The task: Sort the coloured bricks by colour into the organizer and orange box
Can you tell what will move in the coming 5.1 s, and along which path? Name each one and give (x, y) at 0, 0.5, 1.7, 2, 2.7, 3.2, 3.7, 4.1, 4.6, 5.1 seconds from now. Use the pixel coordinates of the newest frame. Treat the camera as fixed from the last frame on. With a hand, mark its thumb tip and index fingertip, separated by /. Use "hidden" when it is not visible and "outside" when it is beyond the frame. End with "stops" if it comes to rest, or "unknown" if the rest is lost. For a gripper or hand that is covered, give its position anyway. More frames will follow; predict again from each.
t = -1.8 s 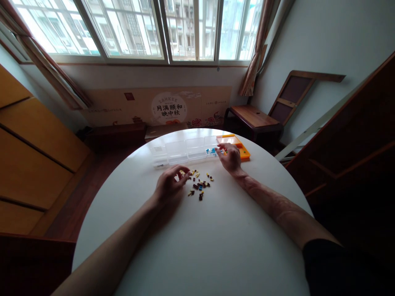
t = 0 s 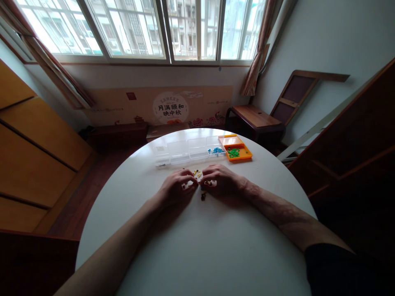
small blue brick: (200, 182) (214, 150) (220, 171) (220, 170) (219, 168) (218, 144) hidden hidden hidden hidden
small blue brick: hidden hidden hidden hidden hidden (201, 187) (196, 175) (211, 150) (219, 148) hidden
left hand: (196, 185)/(197, 185) (199, 187)/(201, 186) (199, 187)/(200, 189) (199, 187)/(200, 189) (199, 187)/(200, 189) (200, 186)/(200, 187) (195, 176)/(194, 177) (193, 175)/(194, 176) (195, 186)/(195, 182) (194, 178)/(192, 179)
right hand: (204, 186)/(202, 188) (215, 151)/(214, 152) (226, 174)/(223, 174) (227, 173)/(223, 173) (223, 169)/(221, 169) (219, 149)/(217, 144) (197, 179)/(198, 178) (212, 150)/(213, 152) (220, 149)/(219, 150) (205, 168)/(204, 168)

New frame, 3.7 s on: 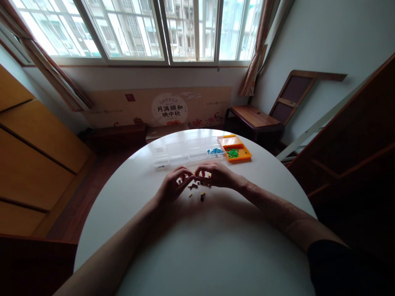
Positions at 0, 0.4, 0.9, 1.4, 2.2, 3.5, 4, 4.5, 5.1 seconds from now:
small blue brick: (195, 176) (210, 151) (218, 149) hidden hidden hidden hidden hidden hidden
small dark brown brick: hidden hidden hidden (194, 176) (199, 159) (201, 155) stops
small dark brown brick: hidden hidden hidden hidden hidden (201, 183) (199, 182) (202, 174) (193, 156)
left hand: (194, 177)/(193, 178) (192, 176)/(193, 177) (194, 187)/(194, 184) (193, 179)/(191, 180) (190, 175)/(189, 176) (194, 182)/(195, 182) (196, 187)/(197, 186) (195, 186)/(196, 186) (190, 175)/(190, 176)
right hand: (196, 180)/(197, 179) (211, 151)/(212, 153) (219, 150)/(219, 150) (204, 169)/(203, 169) (200, 159)/(201, 161) (204, 181)/(203, 182) (202, 183)/(201, 183) (202, 174)/(203, 175) (200, 158)/(201, 159)

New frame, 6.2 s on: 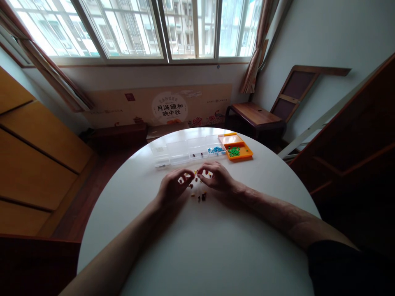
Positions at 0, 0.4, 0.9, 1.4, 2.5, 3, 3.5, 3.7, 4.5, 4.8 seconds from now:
small dark brown brick: hidden (199, 198) (196, 187) (200, 151) hidden hidden hidden hidden hidden hidden
small dark brown brick: hidden hidden hidden hidden (204, 177) (200, 150) hidden hidden hidden hidden
left hand: (193, 178)/(193, 178) (189, 176)/(190, 176) (188, 176)/(190, 176) (191, 179)/(190, 180) (191, 177)/(189, 180) (189, 179)/(188, 180) (189, 173)/(189, 169) (190, 173)/(187, 162) (189, 174)/(187, 166) (189, 175)/(189, 169)
right hand: (199, 175)/(199, 176) (202, 204)/(201, 202) (197, 189)/(197, 190) (202, 153)/(200, 152) (205, 177)/(204, 178) (200, 150)/(200, 151) (205, 162)/(200, 159) (204, 165)/(199, 159) (208, 163)/(204, 163) (212, 172)/(209, 173)

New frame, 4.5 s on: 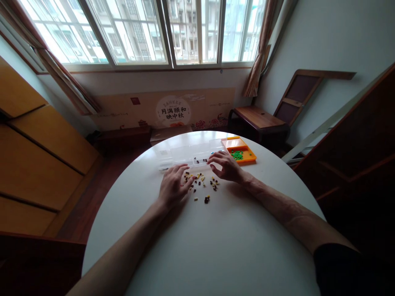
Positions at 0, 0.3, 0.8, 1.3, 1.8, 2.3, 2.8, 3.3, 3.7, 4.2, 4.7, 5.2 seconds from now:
small dark brown brick: hidden (214, 179) (215, 179) (211, 160) (209, 158) hidden hidden hidden hidden hidden hidden hidden
small dark brown brick: hidden hidden hidden hidden hidden hidden hidden hidden (195, 179) (194, 179) (195, 170) (200, 153)
left hand: (193, 176)/(190, 169) (193, 178)/(193, 172) (197, 181)/(197, 175) (197, 181)/(197, 175) (197, 181)/(197, 176) (195, 180)/(197, 179) (192, 181)/(195, 180) (192, 179)/(194, 179) (194, 179)/(195, 180) (194, 179)/(193, 180) (194, 171)/(195, 171) (201, 153)/(200, 150)
right hand: (211, 165)/(208, 165) (215, 175)/(212, 176) (218, 180)/(217, 182) (214, 163)/(211, 162) (212, 161)/(209, 162) (211, 185)/(212, 184) (213, 184)/(213, 186) (213, 184)/(213, 185) (213, 183)/(213, 185) (213, 183)/(213, 185) (214, 181)/(214, 184) (216, 175)/(213, 177)

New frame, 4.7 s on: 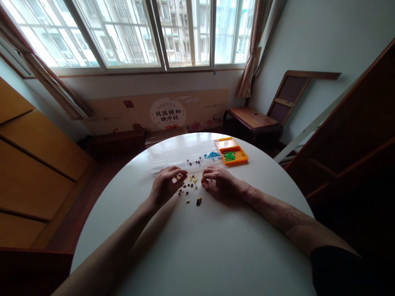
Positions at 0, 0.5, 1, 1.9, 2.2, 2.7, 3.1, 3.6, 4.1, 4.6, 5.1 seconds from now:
small dark brown brick: (186, 173) (192, 157) hidden hidden hidden hidden hidden hidden hidden hidden hidden
small dark brown brick: hidden hidden (205, 182) (200, 161) (196, 156) hidden hidden hidden hidden hidden hidden
small dark brown brick: hidden hidden hidden hidden hidden (201, 182) (202, 182) (197, 160) hidden hidden hidden
small dark brown brick: hidden hidden hidden hidden hidden hidden hidden (188, 181) (190, 181) (190, 182) (201, 160)
left hand: (185, 175)/(187, 175) (192, 157)/(192, 154) (187, 181)/(187, 180) (190, 186)/(192, 185) (190, 186)/(191, 185) (190, 186)/(190, 187) (189, 184)/(188, 186) (187, 183)/(188, 185) (189, 184)/(189, 185) (190, 183)/(189, 184) (186, 179)/(185, 181)
right hand: (205, 184)/(205, 187) (207, 178)/(204, 179) (208, 186)/(208, 185) (202, 163)/(201, 165) (201, 160)/(195, 158) (202, 187)/(202, 186) (203, 183)/(203, 185) (200, 161)/(197, 163) (193, 187)/(193, 183) (192, 185)/(192, 185) (201, 162)/(201, 160)

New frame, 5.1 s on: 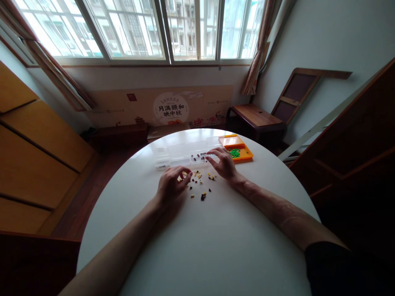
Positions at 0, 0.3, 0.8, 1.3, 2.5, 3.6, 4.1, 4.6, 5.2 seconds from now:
small dark brown brick: hidden hidden (213, 168) (204, 151) hidden hidden hidden hidden hidden
small dark brown brick: hidden hidden hidden (192, 181) (196, 176) (206, 160) hidden hidden hidden
left hand: (191, 173)/(190, 176) (192, 176)/(191, 177) (192, 179)/(192, 178) (191, 181)/(192, 182) (195, 179)/(194, 179) (189, 180)/(188, 182) stops
right hand: (206, 157)/(206, 155) (210, 158)/(207, 159) (216, 169)/(214, 169) (206, 153)/(204, 154) (198, 180)/(196, 179) (209, 162)/(207, 163) (208, 165)/(206, 167) stops

